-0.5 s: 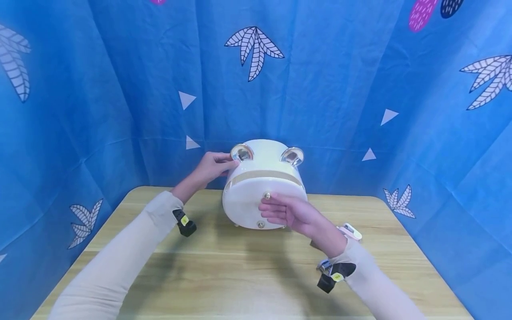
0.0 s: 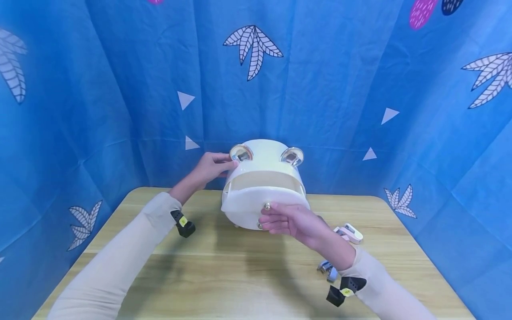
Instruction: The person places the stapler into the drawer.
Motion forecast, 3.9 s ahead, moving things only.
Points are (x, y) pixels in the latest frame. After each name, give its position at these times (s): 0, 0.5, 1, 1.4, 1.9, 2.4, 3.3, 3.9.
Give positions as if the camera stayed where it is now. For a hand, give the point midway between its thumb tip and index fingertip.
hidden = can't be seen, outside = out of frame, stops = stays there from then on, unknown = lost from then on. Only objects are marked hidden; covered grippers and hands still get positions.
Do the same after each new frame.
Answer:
right hand: (262, 209) (264, 218) (264, 224) (264, 224) (272, 229) (321, 197) (348, 230) (349, 236)

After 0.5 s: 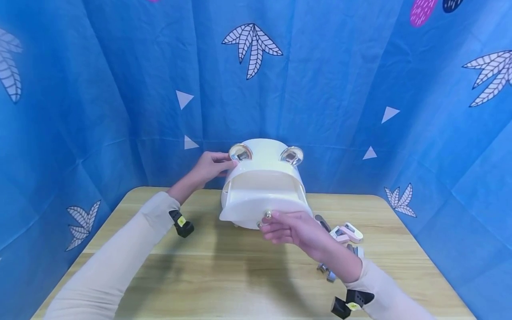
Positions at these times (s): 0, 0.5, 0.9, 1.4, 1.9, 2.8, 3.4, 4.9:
pink and white mini stapler: (353, 233) (353, 233) (353, 233) (353, 233) (353, 233) (350, 229) (351, 231) (314, 177)
right hand: (264, 218) (264, 224) (264, 224) (272, 229) (321, 197) (348, 230) (349, 235) (311, 180)

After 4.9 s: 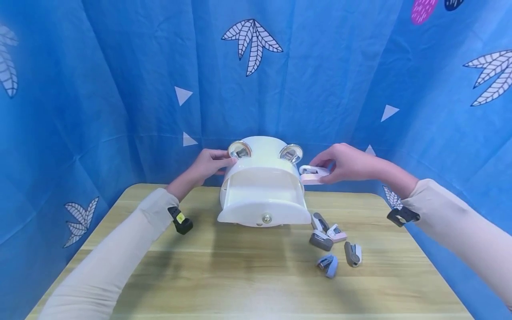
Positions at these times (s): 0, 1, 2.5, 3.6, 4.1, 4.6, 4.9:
pink and white mini stapler: (314, 175) (282, 191) stops
right hand: (311, 178) (283, 196) (291, 185) (335, 214) (334, 227) (333, 232) (332, 233)

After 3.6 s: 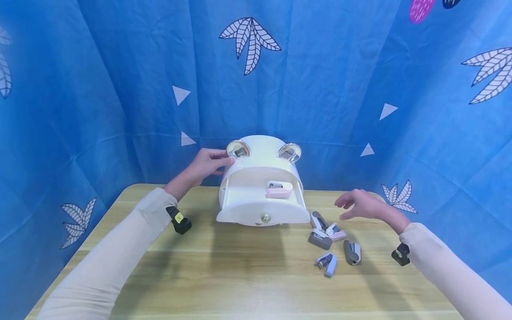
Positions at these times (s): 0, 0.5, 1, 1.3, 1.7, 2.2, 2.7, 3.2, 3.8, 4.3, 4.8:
pink and white mini stapler: (335, 233) (335, 233) (335, 232) (335, 232) (333, 231) (333, 231) (338, 224) (343, 197) (319, 166) (288, 163) (263, 171)
right hand: (334, 213) (333, 227) (332, 232) (332, 233) (332, 233) (333, 232) (337, 225) (341, 199) (320, 168) (288, 166) (266, 175)

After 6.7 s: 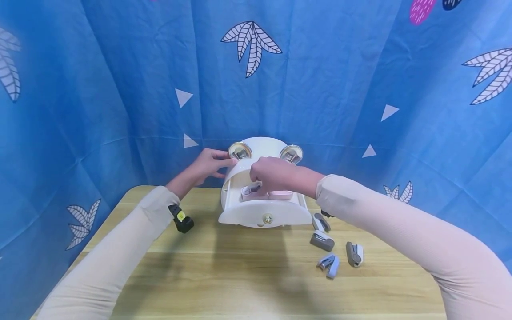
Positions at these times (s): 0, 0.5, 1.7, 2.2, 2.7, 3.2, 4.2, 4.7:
white arched drawer with gold knob: (266, 207) (266, 207) (266, 207) (264, 206) (265, 206) (265, 205) (263, 195) (264, 187)
right hand: (254, 190) (261, 183) (266, 233) (261, 226) (260, 226) (260, 226) (258, 206) (260, 198)

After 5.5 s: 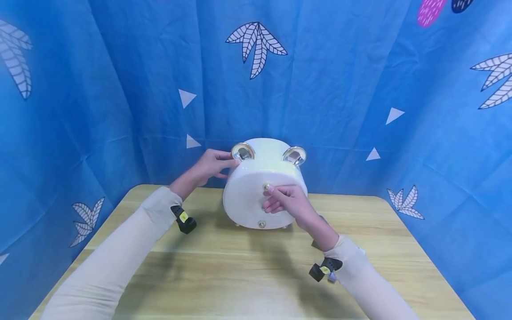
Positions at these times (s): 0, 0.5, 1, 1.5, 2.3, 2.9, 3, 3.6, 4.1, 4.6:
white rectangular drawer with gold knob: (263, 205) (263, 205) (263, 205) (265, 207) (264, 209) (264, 218) (265, 219) (265, 225) stops
right hand: (262, 193) (264, 197) (266, 213) (261, 208) (260, 215) (260, 232) (260, 234) (260, 244) (261, 245) (281, 239)

